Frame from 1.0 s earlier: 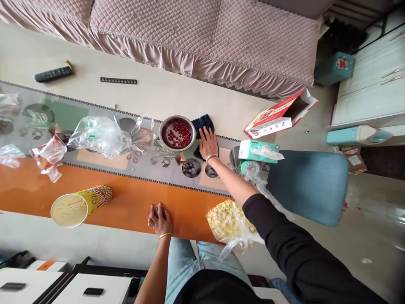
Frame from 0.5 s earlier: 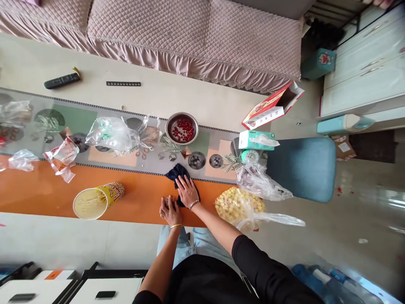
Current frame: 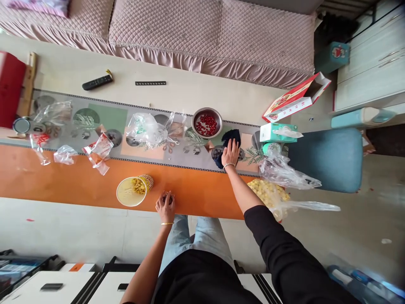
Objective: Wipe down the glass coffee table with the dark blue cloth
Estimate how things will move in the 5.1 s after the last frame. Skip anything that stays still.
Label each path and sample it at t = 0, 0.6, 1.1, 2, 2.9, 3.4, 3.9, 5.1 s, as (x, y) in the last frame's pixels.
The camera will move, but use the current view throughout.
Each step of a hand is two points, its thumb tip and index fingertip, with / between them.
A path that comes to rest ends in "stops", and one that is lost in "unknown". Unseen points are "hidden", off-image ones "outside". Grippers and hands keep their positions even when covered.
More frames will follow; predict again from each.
dark blue cloth: (228, 144) (173, 166) (230, 147) (181, 160) (204, 192) (177, 178) (220, 193) (224, 177)
small glass ashtray: (166, 200) (159, 202) (160, 203) (158, 205) (156, 206) stops
left hand: (172, 199)/(170, 192) (163, 203)/(159, 193) (163, 204)/(158, 193) (163, 205)/(158, 194) (161, 209)/(156, 196) stops
right hand: (226, 149)/(229, 140) (171, 177)/(170, 165) (230, 152)/(232, 143) (181, 169)/(182, 158) (196, 201)/(202, 191) (180, 188)/(178, 177) (224, 202)/(219, 192) (223, 183)/(226, 174)

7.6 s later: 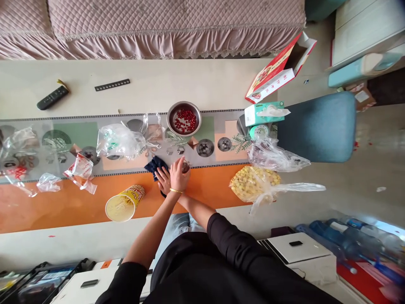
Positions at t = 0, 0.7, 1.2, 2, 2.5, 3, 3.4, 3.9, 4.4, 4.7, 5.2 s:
dark blue cloth: (156, 169) (157, 171) (154, 170) (155, 170) (156, 170) (168, 185) (161, 178) (190, 165) (207, 134) (198, 114) (155, 140)
metal bowl of red fruit: (184, 120) (184, 120) (204, 132) (234, 150) (239, 155) stops
small glass ashtray: (184, 166) (204, 168) (216, 170) stops
crumpled white plastic bag: (120, 141) (120, 141) (120, 141) (120, 141) (120, 141) (120, 141) (108, 147) (68, 166) stops
left hand: (188, 169)/(184, 156) (219, 175)/(230, 169) unknown
right hand: (160, 181)/(157, 172) (160, 184)/(152, 177) (160, 186)/(154, 180) (160, 184)/(153, 175) (159, 185)/(154, 174) (160, 185)/(154, 177) (167, 184)/(158, 178) (195, 170)/(191, 160) (206, 139)/(209, 128) (196, 123)/(196, 110) (155, 148)/(150, 137)

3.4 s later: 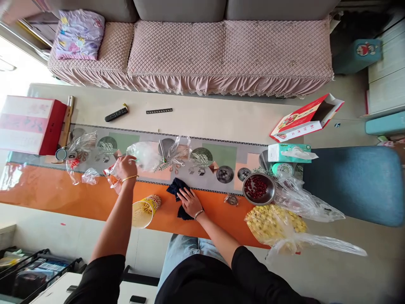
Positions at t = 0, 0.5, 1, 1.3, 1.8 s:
dark blue cloth: (179, 193) (208, 187) (229, 161) (224, 142) (181, 158)
crumpled white plastic bag: (143, 156) (109, 166) stops
left hand: (132, 162)/(137, 160) (144, 168)/(144, 162) (159, 161)/(160, 160) (167, 180)/(163, 175) (174, 190)/(169, 183)
right hand: (183, 201)/(177, 193) (211, 193)/(209, 183) (227, 166)/(232, 156) (221, 150)/(222, 139) (179, 164)/(177, 155)

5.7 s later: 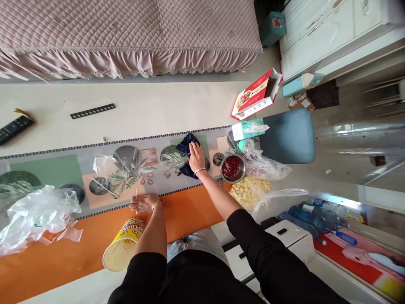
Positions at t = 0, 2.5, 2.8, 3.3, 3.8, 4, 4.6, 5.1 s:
dark blue cloth: (189, 152) (201, 94) (178, 94) (144, 122) (152, 160) (179, 139) (175, 96) (132, 125)
right hand: (192, 153)/(189, 142) (200, 95)/(205, 87) (177, 94)/(179, 83) (148, 129)/(143, 117) (158, 164)/(150, 153) (183, 141)/(180, 130) (174, 93)/(177, 83) (136, 132)/(127, 121)

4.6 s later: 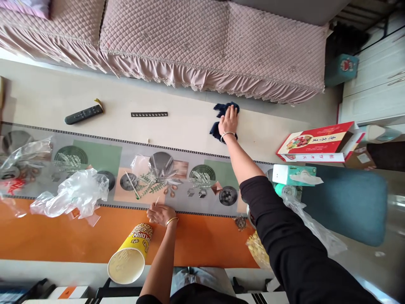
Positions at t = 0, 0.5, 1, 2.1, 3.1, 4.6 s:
dark blue cloth: (223, 118) (176, 136) (179, 189) (267, 124) (197, 165) (210, 186)
small thin white stick: (157, 200) (156, 200) (156, 201) (157, 203) (180, 185) (175, 208)
left hand: (157, 205)/(153, 203) (156, 205)/(153, 203) (156, 205)/(154, 203) (158, 206)/(158, 202) (178, 189)/(180, 187) (172, 211)/(174, 209)
right hand: (223, 116)/(229, 107) (177, 143)/(173, 131) (185, 191)/(178, 181) (283, 120)/(279, 109) (201, 175)/(195, 166) (206, 195)/(207, 181)

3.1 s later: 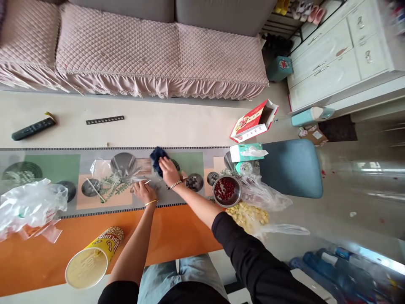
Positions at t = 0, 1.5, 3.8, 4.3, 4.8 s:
dark blue cloth: (159, 159) (174, 176) (176, 212) hidden hidden
yellow popcorn cup: (94, 259) (94, 259) (183, 182) (224, 161) (224, 159)
small thin white stick: (146, 182) (145, 206) hidden hidden hidden
left hand: (144, 185)/(148, 184) (142, 209)/(145, 207) (173, 186)/(168, 191) (216, 161)/(215, 163) (196, 178)/(198, 181)
right hand: (164, 168)/(157, 160) (171, 185)/(171, 172) (176, 222)/(171, 211) unknown

